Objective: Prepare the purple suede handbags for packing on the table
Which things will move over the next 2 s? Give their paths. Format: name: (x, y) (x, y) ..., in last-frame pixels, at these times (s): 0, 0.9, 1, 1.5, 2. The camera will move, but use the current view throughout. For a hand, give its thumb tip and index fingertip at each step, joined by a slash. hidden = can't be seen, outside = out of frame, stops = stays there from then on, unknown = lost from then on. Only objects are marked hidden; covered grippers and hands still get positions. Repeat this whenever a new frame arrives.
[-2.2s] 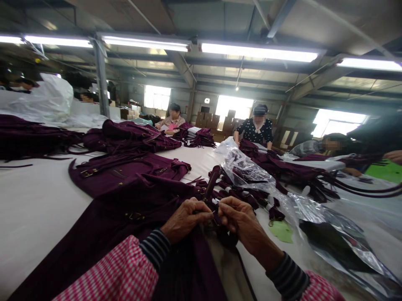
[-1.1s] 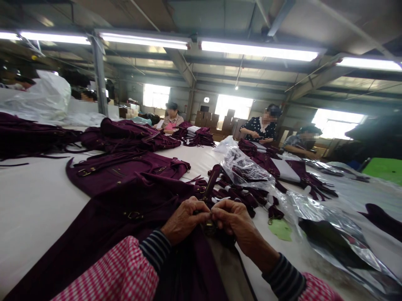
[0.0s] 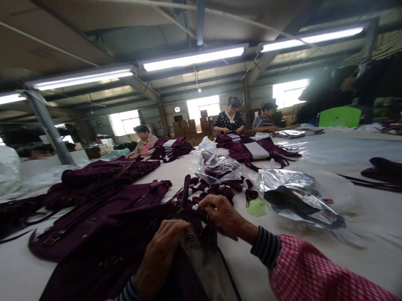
purple suede handbag: (129, 259) (159, 286) (157, 285) (144, 265) (139, 255)
left hand: (180, 235)/(191, 231) (155, 249)/(165, 262) (147, 247)/(159, 259) (193, 275)/(200, 258) (193, 189)/(188, 194)
right hand: (206, 210)/(197, 212) (190, 246)/(192, 231) (181, 247)/(184, 230) (212, 217)/(208, 217) (198, 201)/(196, 203)

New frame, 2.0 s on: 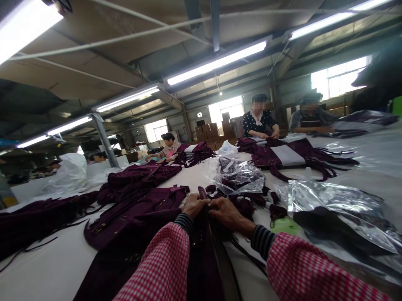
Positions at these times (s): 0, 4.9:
purple suede handbag: (154, 259) (162, 250)
left hand: (208, 198)/(203, 203) outside

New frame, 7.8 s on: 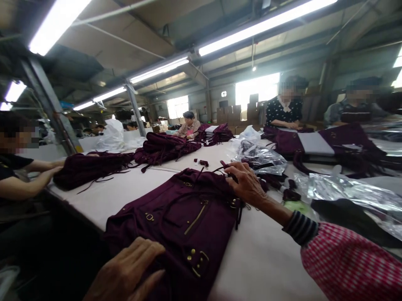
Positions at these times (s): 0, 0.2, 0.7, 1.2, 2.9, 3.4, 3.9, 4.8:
purple suede handbag: (179, 226) (182, 227) (191, 211) (182, 203) (185, 193) (191, 206) (187, 220) (201, 209)
left hand: (159, 271)/(165, 259) (171, 267)/(190, 253) (173, 217)/(167, 216) (168, 208)/(163, 213) (235, 164)/(230, 167) (225, 162)/(221, 166) (163, 226)/(168, 219) (223, 230)/(218, 232)
right hand: (228, 179)/(225, 174) (241, 189)/(236, 187) (248, 223)/(241, 221) (245, 221)/(240, 222) (247, 184)/(242, 184) (224, 265)/(227, 266) (229, 258)/(228, 262) (231, 227)/(228, 224)

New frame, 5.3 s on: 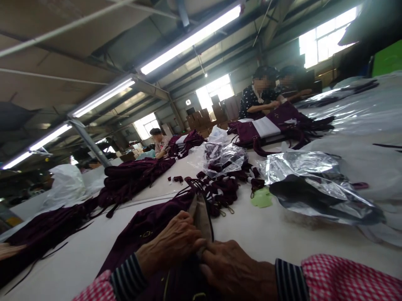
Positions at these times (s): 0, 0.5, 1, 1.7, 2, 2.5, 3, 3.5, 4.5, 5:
purple suede handbag: (160, 251) (140, 267) (135, 270) (130, 286) (131, 284) (130, 293) (126, 277) (139, 247) (125, 288) (127, 281)
small green paper tag: hidden hidden hidden hidden hidden hidden hidden hidden (237, 206) (173, 234)
left hand: (203, 238)/(193, 247) (183, 235)/(179, 251) (184, 238)/(176, 250) (160, 250)/(162, 254) (160, 248)/(162, 250) (160, 248)/(162, 250) (166, 259)/(172, 253) (171, 250)/(171, 252) (138, 275)/(155, 262) (152, 263)/(167, 252)
right hand: (202, 269)/(205, 269) (195, 255)/(206, 266) (182, 232)/(179, 230) (180, 231)/(177, 234) (181, 227)/(178, 231) (178, 230)/(175, 231) (177, 253)/(175, 255) (235, 222)/(231, 223) (234, 208)/(237, 215) (174, 231)/(174, 226)

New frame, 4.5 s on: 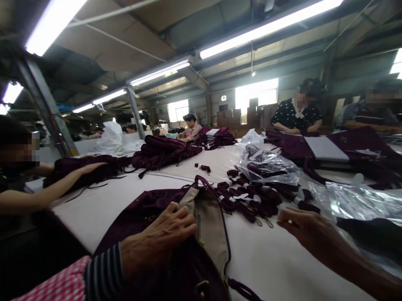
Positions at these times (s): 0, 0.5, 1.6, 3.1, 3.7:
small green paper tag: (288, 222) (203, 218) hidden hidden hidden
left hand: (174, 240)/(191, 237) (182, 235)/(198, 233) (170, 236)/(187, 237) (183, 252)/(193, 258) (201, 233)/(205, 233)
right hand: (284, 223)/(286, 232) (204, 216)/(205, 211) (199, 223)/(195, 221) (213, 229)/(209, 228) (214, 233)/(213, 233)

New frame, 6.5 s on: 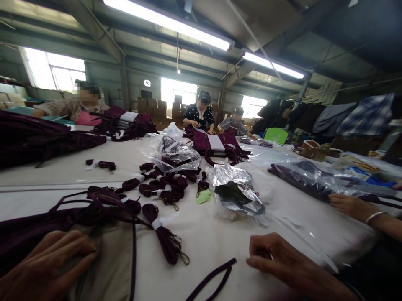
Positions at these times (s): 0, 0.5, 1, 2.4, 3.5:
right hand: (249, 257)/(261, 266) (237, 231)/(245, 239) (246, 245)/(252, 246) (202, 243)/(198, 250) (171, 262)/(163, 260)

